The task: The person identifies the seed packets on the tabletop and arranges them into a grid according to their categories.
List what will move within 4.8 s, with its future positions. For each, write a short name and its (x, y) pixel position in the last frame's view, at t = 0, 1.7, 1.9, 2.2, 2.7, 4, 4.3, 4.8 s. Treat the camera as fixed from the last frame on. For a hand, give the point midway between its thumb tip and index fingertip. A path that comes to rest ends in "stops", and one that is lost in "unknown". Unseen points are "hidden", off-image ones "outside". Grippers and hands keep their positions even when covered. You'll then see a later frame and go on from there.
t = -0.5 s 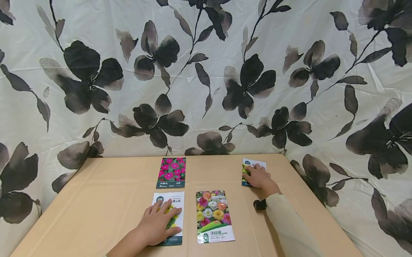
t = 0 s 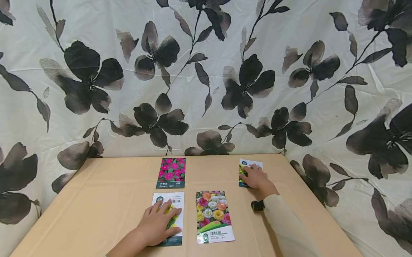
white and teal seed packet with yellow-green plant picture: (251, 174) (238, 174) (237, 174) (234, 174) (229, 173) (220, 173) (218, 173) (217, 173)
right hand: (241, 173) (228, 173) (226, 173) (223, 173) (218, 173) (209, 173) stops

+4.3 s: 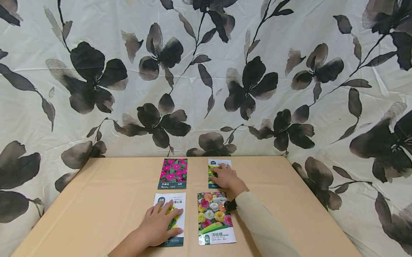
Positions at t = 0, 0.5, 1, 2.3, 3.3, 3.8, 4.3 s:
white and teal seed packet with yellow-green plant picture: (220, 174) (219, 174) (219, 174) (213, 174) (209, 173) stops
right hand: (209, 174) (208, 174) (208, 174) (202, 173) (198, 174) stops

